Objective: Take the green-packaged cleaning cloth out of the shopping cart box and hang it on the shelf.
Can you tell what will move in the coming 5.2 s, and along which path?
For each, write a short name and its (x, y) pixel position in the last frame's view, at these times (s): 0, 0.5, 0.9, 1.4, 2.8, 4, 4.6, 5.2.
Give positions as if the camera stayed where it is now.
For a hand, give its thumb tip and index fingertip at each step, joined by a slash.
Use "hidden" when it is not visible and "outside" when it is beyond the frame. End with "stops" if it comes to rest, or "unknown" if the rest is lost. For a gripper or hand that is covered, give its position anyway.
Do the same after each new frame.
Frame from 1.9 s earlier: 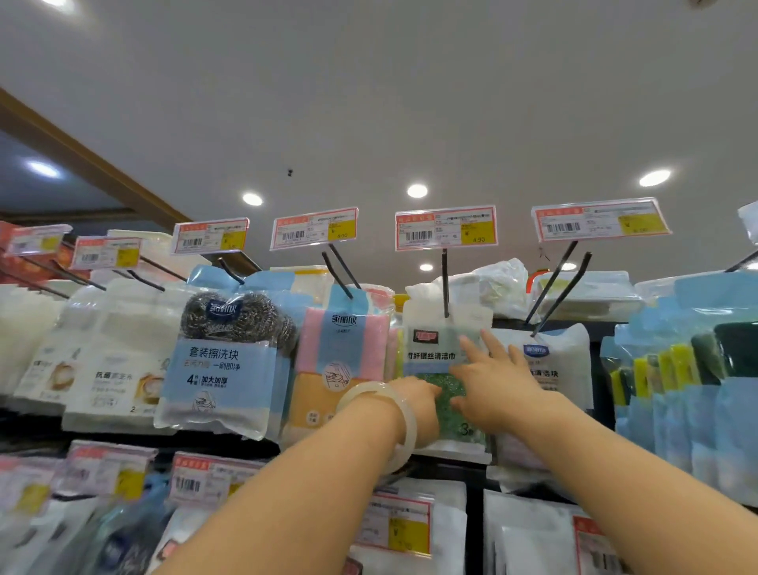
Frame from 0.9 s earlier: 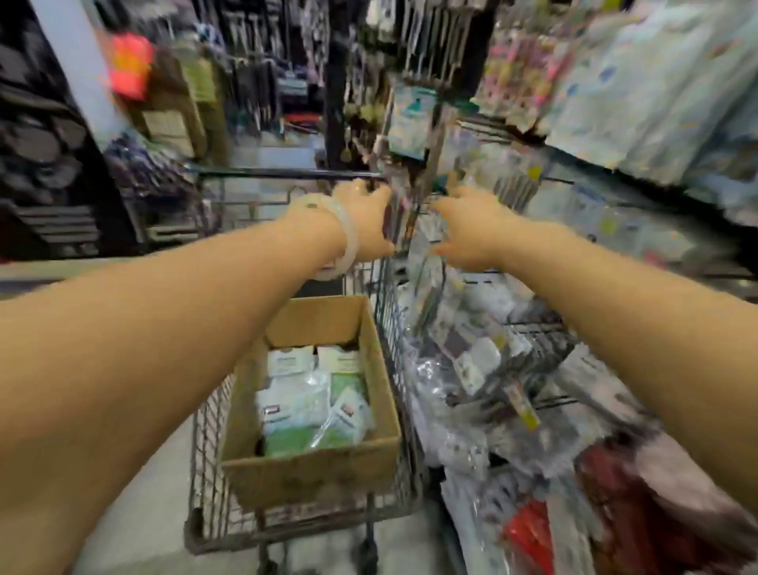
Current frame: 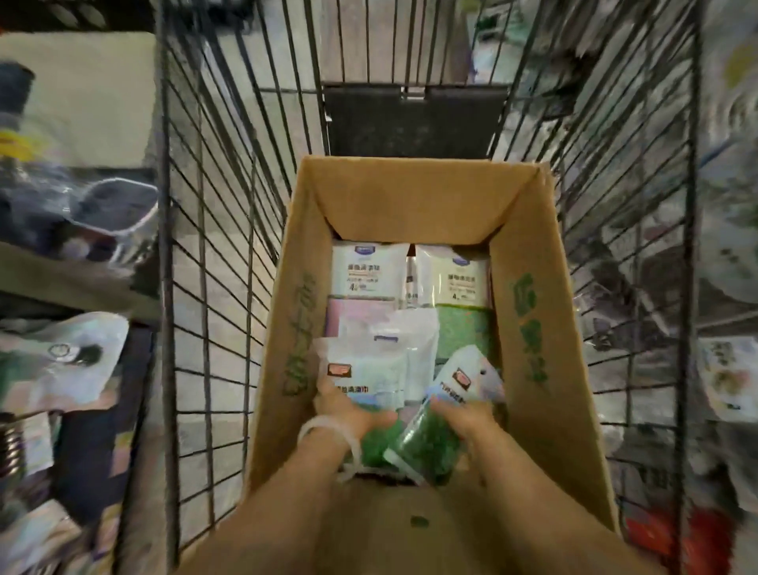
green cleaning cloth pack: (442, 417) (430, 406) (417, 393) (437, 365) hidden hidden hidden hidden
green cleaning cloth pack: (365, 397) (379, 402) (378, 384) hidden hidden hidden hidden hidden
left hand: (401, 415)/(351, 381) (372, 381)/(339, 387) (416, 410)/(364, 374) (422, 393)/(404, 363) unknown
right hand: (422, 400)/(456, 401) (410, 396)/(440, 378) (410, 430)/(425, 380) (439, 371)/(443, 358) unknown

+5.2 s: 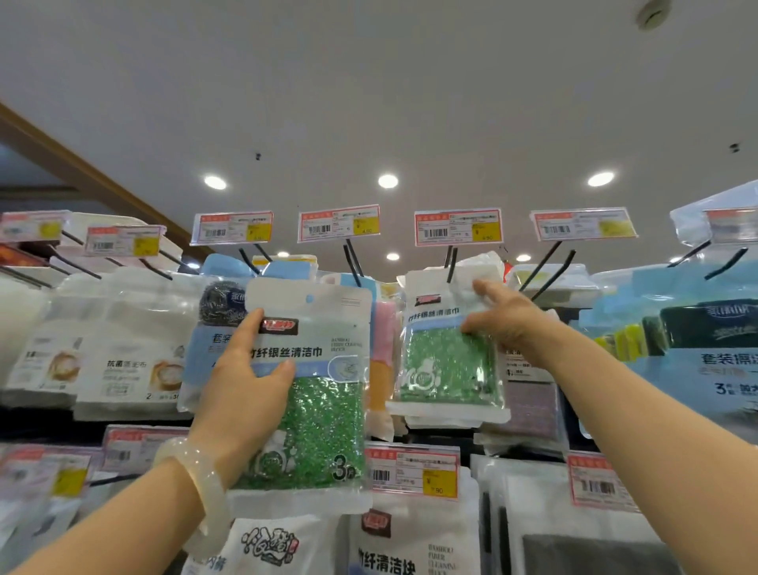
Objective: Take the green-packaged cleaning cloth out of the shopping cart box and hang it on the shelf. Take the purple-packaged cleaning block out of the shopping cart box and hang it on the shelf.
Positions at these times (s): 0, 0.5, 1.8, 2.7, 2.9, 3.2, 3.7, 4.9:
green cleaning cloth pack: (450, 346) (479, 379) hidden hidden hidden hidden hidden hidden
green cleaning cloth pack: (303, 391) (392, 372) (455, 349) stops
left hand: (289, 356)/(264, 299) (369, 341)/(345, 288) (429, 356)/(421, 294) (383, 414)/(354, 346) (239, 508)/(227, 424) outside unknown
right hand: (461, 330)/(466, 282) (427, 322)/(443, 292) (456, 339)/(470, 292) (417, 376)/(434, 327) (262, 483)/(263, 409) outside unknown

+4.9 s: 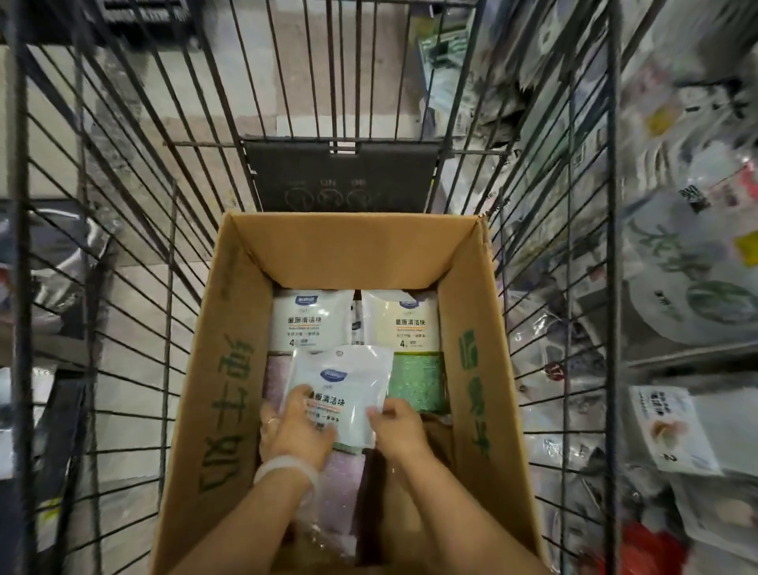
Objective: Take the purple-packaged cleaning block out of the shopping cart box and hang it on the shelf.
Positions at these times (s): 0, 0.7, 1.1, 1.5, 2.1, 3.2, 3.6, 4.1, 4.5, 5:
purple cleaning block pack: (334, 429) (377, 375) (371, 395) (366, 410) outside hidden hidden hidden hidden hidden
left hand: (329, 427)/(305, 386) (356, 340)/(339, 346) (370, 355)/(345, 350) (359, 372)/(331, 375) outside unknown
right hand: (367, 410)/(367, 409) (397, 342)/(430, 343) (383, 368)/(402, 373) (375, 389)/(403, 379) outside/(575, 537) unknown

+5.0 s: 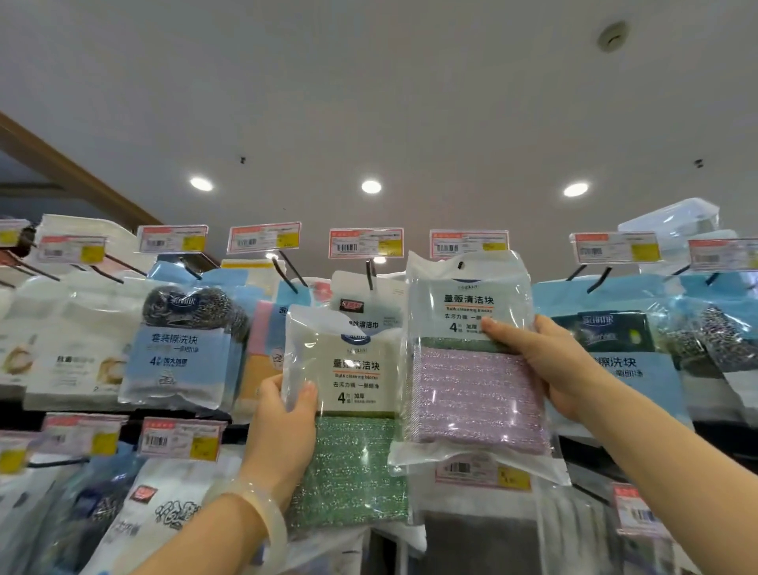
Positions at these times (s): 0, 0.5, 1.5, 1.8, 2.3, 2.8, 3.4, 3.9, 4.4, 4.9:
purple cleaning block pack: (474, 362) (477, 359) (470, 368) (453, 377) hidden hidden hidden hidden hidden hidden
green cleaning block pack: (346, 421) (346, 425) (335, 423) (344, 421) (457, 405) (487, 367) (471, 349) (472, 368) (464, 374) (456, 375)
left hand: (310, 376)/(304, 372) (309, 377)/(304, 373) (292, 379)/(290, 371) (304, 372)/(305, 368) (410, 356)/(390, 306) (445, 330)/(445, 285) (431, 309)/(428, 272) (431, 321)/(431, 292) (453, 349)/(431, 324) (441, 405)/(445, 389)
right hand: (479, 330)/(487, 323) (483, 327)/(494, 326) (417, 387)/(420, 362) (439, 378)/(447, 391) (477, 362)/(481, 304) (509, 333)/(508, 286) (483, 304)/(490, 263) (480, 317)/(485, 282) (467, 374)/(474, 328) (473, 385)/(476, 384)

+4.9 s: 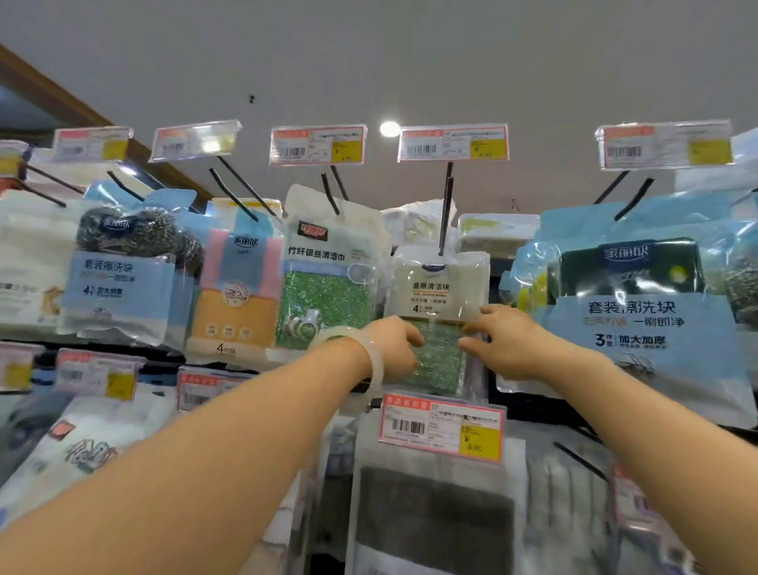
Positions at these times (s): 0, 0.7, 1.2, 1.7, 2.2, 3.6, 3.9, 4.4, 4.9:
green cleaning block pack: (436, 322) hidden hidden hidden hidden hidden hidden (383, 330) hidden
purple cleaning block pack: hidden hidden hidden hidden hidden hidden outside outside (427, 376)
left hand: (413, 356)/(423, 339) outside unknown
right hand: (453, 334)/(461, 334) outside unknown

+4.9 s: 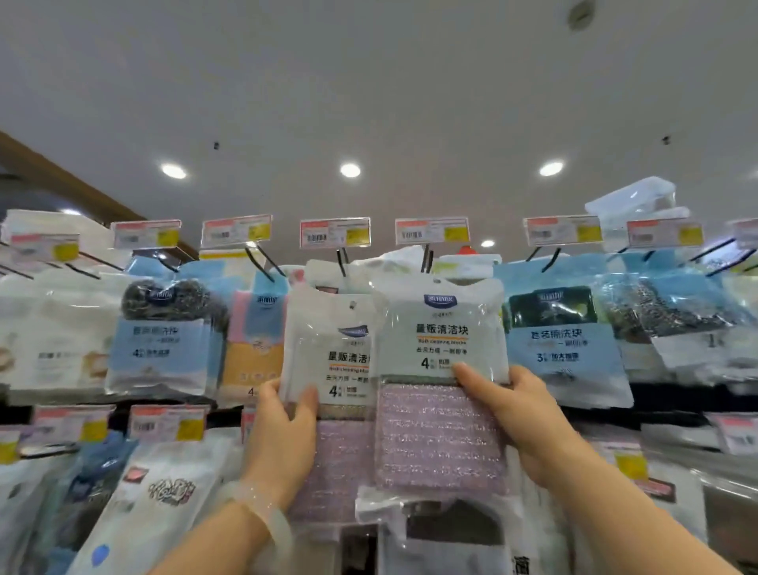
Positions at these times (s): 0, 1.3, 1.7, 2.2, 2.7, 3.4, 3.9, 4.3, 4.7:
purple cleaning block pack: (438, 391) (441, 331) (446, 334) (437, 344) (438, 352) hidden hidden hidden hidden
purple cleaning block pack: (329, 409) (312, 385) (316, 380) (317, 374) (337, 369) (427, 365) (438, 338) (432, 332) (439, 336)
left hand: (310, 382)/(301, 381) (277, 359)/(266, 357) (285, 353)/(277, 351) (283, 343)/(275, 342) (305, 339)/(298, 340) (393, 335)/(372, 308) (413, 312)/(397, 270) (409, 308)/(404, 266) (411, 308)/(399, 270)
right hand: (450, 371)/(464, 367) (441, 309)/(452, 314) (447, 311)/(457, 320) (434, 322)/(446, 331) (440, 378)/(462, 354) (458, 311)/(468, 286) (464, 285)/(471, 249) (458, 283)/(468, 251) (451, 271)/(458, 238)

